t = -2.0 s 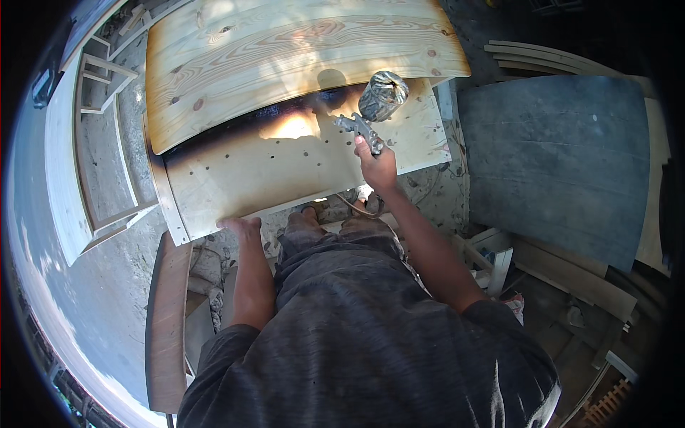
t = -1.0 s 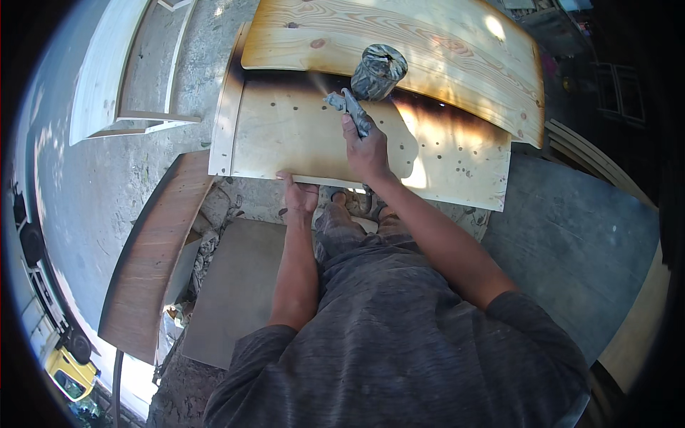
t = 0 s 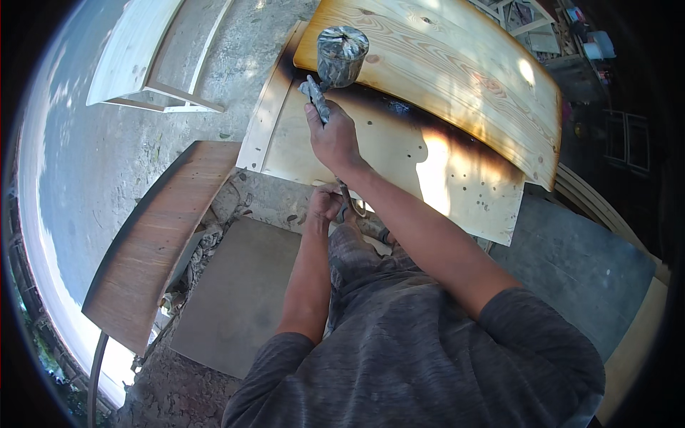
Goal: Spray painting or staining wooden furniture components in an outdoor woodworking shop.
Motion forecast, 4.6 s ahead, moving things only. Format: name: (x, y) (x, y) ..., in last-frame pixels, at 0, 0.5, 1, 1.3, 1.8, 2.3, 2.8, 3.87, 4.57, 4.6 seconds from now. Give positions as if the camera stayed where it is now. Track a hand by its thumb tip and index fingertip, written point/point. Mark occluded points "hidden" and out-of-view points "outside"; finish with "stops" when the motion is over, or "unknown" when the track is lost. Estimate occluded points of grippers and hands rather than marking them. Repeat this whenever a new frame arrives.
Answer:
paint spray gun with cup and hose: (326, 83) (307, 81) (345, 92) (432, 135) (387, 116) (505, 190) (535, 217) (536, 214) (489, 175) (487, 175)
plywood masking board: (381, 148) (377, 145) (390, 150) (385, 152) (399, 161) (396, 167) (398, 157) (401, 160) (391, 158) (393, 158)
left hand: (340, 186)/(343, 180) (347, 178)/(350, 172) (342, 187)/(346, 177) (337, 189)/(340, 174) (330, 183)/(336, 165) (319, 181)/(324, 165) (306, 167)/(311, 156) stops
right hand: (312, 106)/(319, 110) (289, 103)/(302, 107) (327, 116)/(334, 117) (409, 152)/(413, 152) (378, 142)/(380, 143) (491, 198)/(486, 203) (521, 220)/(517, 223) (524, 215)/(517, 219) (484, 197)/(476, 193) (483, 199)/(474, 195)

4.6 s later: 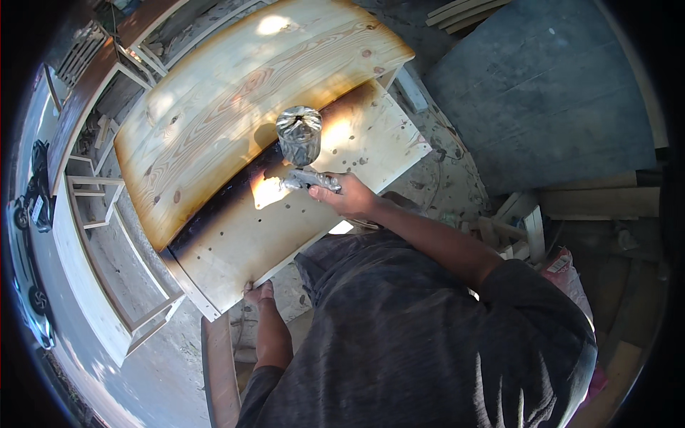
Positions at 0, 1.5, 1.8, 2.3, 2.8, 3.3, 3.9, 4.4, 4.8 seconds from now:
paint spray gun with cup and hose: (301, 163) (527, 179) (535, 187) (544, 176) (526, 171) (506, 166) (540, 158) (547, 98) (521, 89)
plywood masking board: (289, 203) (438, 3) (494, 144) (473, 155) (455, 160) (449, 143) (420, 138) (394, 139) (368, 148)
left hand: (247, 283)/(243, 272) (429, 71)/(407, 64) (481, 168)/(492, 151) (459, 191)/(473, 168) (402, 193)/(398, 205) (393, 186)/(395, 184) (416, 161)/(414, 159) (393, 184)/(393, 179) (388, 187)/(383, 177)
right hand: (316, 187)/(320, 183) (504, 175)/(500, 179) (513, 174)/(510, 180) (498, 160)/(507, 167) (488, 168)/(494, 161) (494, 157)/(503, 150) (521, 173)/(526, 168) (541, 118)/(542, 112) (523, 117)/(520, 116)

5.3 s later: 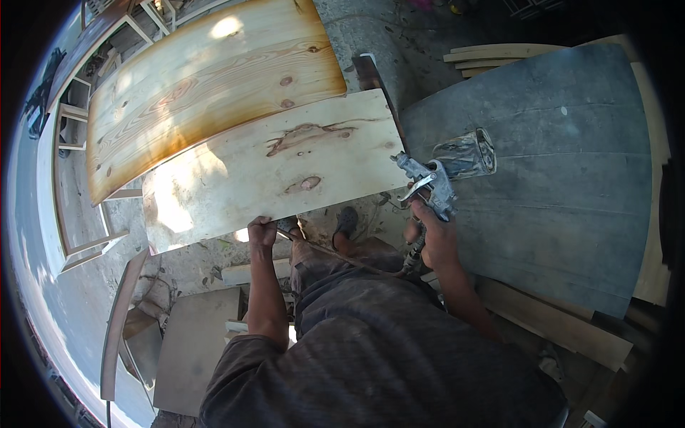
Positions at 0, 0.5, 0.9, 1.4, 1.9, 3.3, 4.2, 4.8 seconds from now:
paint spray gun with cup and hose: (441, 174) (438, 179) (440, 176) (401, 129) (321, 137) (414, 123) (394, 134) (245, 160)
plywood masking board: (268, 169) (265, 174) (261, 173) (254, 174) (257, 178) (269, 167) (248, 180) (249, 185)
left hand: (264, 219)/(267, 208) (263, 224)/(262, 209) (255, 222)/(252, 208) (254, 223)/(252, 205) (254, 226)/(251, 207) (236, 229)/(232, 209) (259, 228)/(256, 211) (264, 228)/(266, 215)
right hand: (416, 203)/(415, 196) (415, 205)/(410, 195) (413, 198)/(407, 192) (381, 142)/(384, 149) (312, 161)/(314, 163) (401, 130)/(394, 139) (371, 142)/(369, 149) (242, 186)/(249, 186)

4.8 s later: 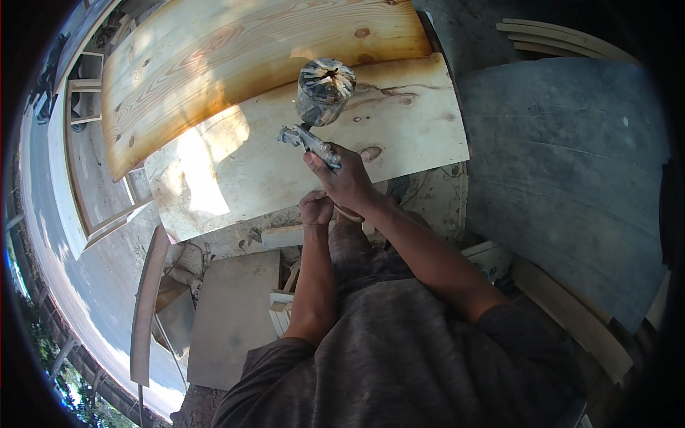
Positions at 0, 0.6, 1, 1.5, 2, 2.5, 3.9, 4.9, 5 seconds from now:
paint spray gun with cup and hose: (312, 124) (505, 109) (339, 114) (316, 166) (430, 172) (389, 163) (256, 154) (154, 269) (147, 262)
plywood masking board: (302, 148) (303, 143) (289, 147) (295, 154) (309, 190) (231, 236) hidden hidden hidden
left hand: (319, 196)/(321, 181) (324, 192)/(325, 181) (319, 190)/(321, 181) (330, 194)/(330, 180) (337, 181)/(335, 174) (260, 210)/(273, 206) unknown
right hand: (310, 157)/(315, 155) (479, 108)/(471, 121) (324, 147)/(331, 145) (328, 208)/(333, 206) (418, 197)/(413, 178) (388, 200)/(381, 182) (233, 168)/(254, 169) (147, 268)/(152, 270) (139, 256)/(143, 258)

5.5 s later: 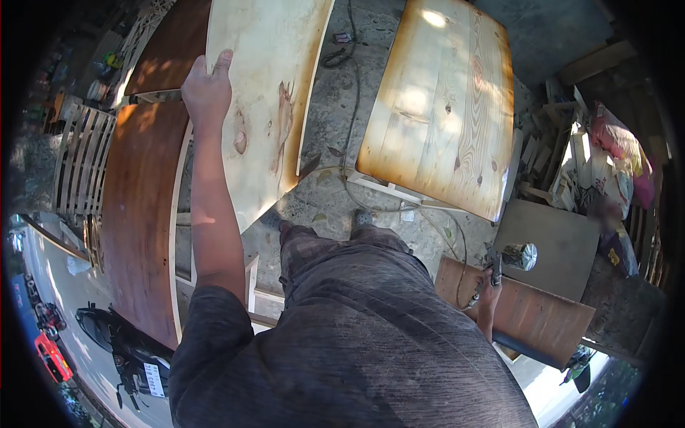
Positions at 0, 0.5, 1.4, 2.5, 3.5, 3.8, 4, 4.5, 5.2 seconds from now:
paint spray gun with cup and hose: (505, 262) (401, 342) (226, 356) (195, 253) (233, 212) (265, 121) (275, 94) (240, 188) (299, 54)
plywood masking board: (259, 96) (287, 73) (307, 70) (316, 78) (315, 81) (312, 78) (312, 78) (314, 82) (314, 62)
left hand: (231, 49)/(216, 60) (270, 6)/(261, 19) (274, 25)/(272, 46) (286, 34)/(301, 51) (285, 35)/(288, 51) (286, 36)/(288, 53) (287, 36)/(289, 53) (286, 39)/(287, 59) (277, 36)/(282, 58)
right hand: (488, 269)/(486, 269) (379, 343)/(372, 336) (209, 339)/(223, 328) (186, 233)/(198, 227) (225, 183)/(225, 188) (243, 104)/(248, 116) (250, 84)/(255, 96) (227, 161)/(227, 174) (276, 45)/(272, 62)

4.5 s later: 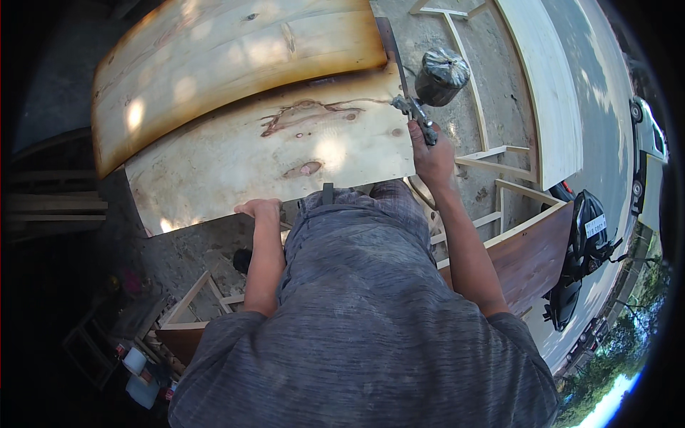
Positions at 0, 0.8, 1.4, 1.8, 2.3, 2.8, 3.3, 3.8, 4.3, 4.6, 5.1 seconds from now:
paint spray gun with cup and hose: (427, 101) (265, 110) (210, 134) (399, 104) (406, 120) (433, 108) (330, 99) (498, 96) (555, 133) (583, 162) (581, 197)
plywood masking board: (273, 150) (254, 152) (262, 157) (264, 150) (269, 147) (268, 147) (268, 143) (267, 138) (267, 131) (293, 54) (444, 10)
left hand: (240, 202)/(259, 193) (241, 205)/(261, 192) (269, 213)/(250, 200) (283, 198)/(267, 203) (278, 201)/(265, 204) (285, 193)/(271, 196) unknown
right hand: (410, 123)/(418, 132) (262, 141)/(281, 146) (215, 161)/(236, 157) (382, 131)/(396, 137) (394, 146)/(399, 150) (408, 127)/(408, 136) (338, 131)/(343, 147) (478, 119)/(464, 118) (539, 148)/(528, 144) (567, 165)/(558, 167) (570, 195)/(563, 197)

